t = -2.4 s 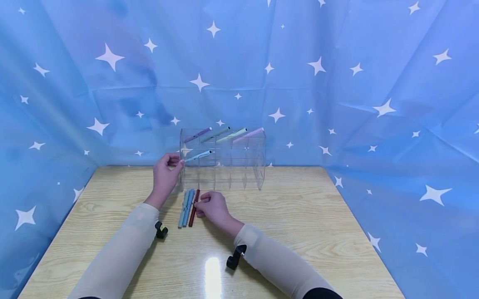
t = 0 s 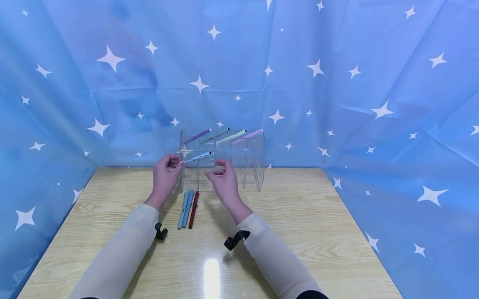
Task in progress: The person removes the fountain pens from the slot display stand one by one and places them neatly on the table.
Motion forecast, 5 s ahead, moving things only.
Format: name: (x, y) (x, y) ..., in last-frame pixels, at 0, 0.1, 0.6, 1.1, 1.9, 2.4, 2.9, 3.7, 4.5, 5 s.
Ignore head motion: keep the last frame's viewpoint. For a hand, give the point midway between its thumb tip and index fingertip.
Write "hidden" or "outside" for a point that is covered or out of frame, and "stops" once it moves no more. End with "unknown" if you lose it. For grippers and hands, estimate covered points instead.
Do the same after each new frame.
pale blue fountain pen: (198, 158) (198, 158) (198, 158) (198, 158) (197, 158) (197, 158) (200, 155) (206, 154) (206, 168) (203, 177)
right hand: (216, 166) (216, 164) (212, 159) (208, 155) (203, 157) (202, 156) (205, 154) (211, 152) (210, 161) (207, 171)

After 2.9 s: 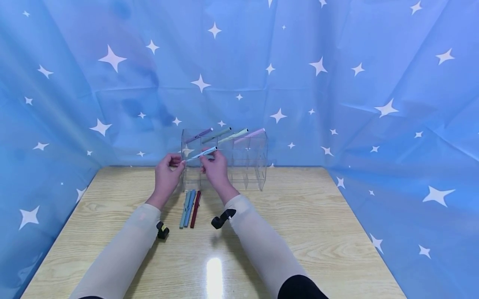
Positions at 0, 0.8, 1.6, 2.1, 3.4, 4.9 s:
pale blue fountain pen: (201, 154) (208, 153) (208, 167) (205, 177) (203, 199) (202, 206)
right hand: (207, 153) (213, 151) (211, 160) (209, 170) (208, 196) (209, 202)

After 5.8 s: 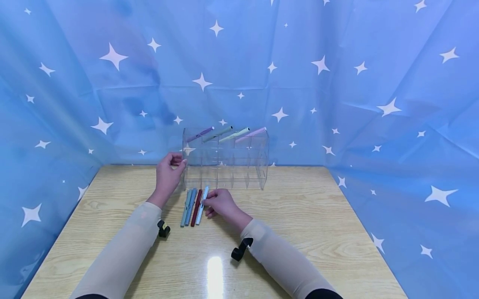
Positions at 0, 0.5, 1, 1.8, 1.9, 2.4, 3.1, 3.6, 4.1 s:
right hand: (208, 201) (209, 201) (209, 201) (227, 180) (231, 175) (255, 154) (267, 138) (263, 132) (258, 133)

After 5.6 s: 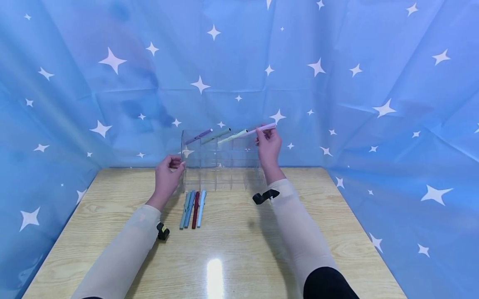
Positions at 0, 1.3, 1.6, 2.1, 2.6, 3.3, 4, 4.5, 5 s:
pale pink fountain pen: (261, 129) (255, 149) (250, 156) (243, 165) (238, 172) (227, 188) (216, 204) (212, 207) (209, 207)
right hand: (265, 127) (259, 145) (255, 152) (248, 163) (243, 171) (232, 185) (222, 200) (217, 203) (213, 203)

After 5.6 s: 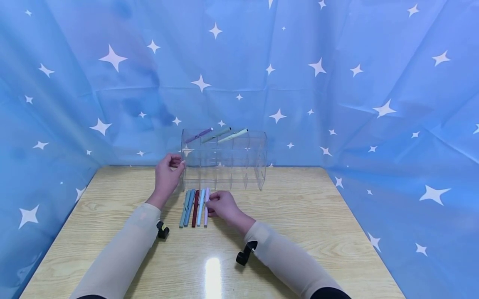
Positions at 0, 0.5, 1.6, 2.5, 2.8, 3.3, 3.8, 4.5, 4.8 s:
right hand: (212, 202) (211, 201) (212, 202) (216, 194) (225, 179) (240, 158) (247, 141) (243, 134) (239, 135)

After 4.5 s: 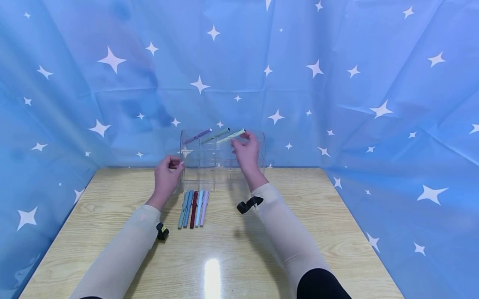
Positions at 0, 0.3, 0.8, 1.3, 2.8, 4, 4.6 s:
mint green fountain pen: (231, 136) (231, 137) (230, 136) (228, 135) (246, 134) (231, 158) (227, 170)
right hand: (242, 135) (237, 136) (235, 135) (232, 136) (250, 135) (236, 159) (230, 170)

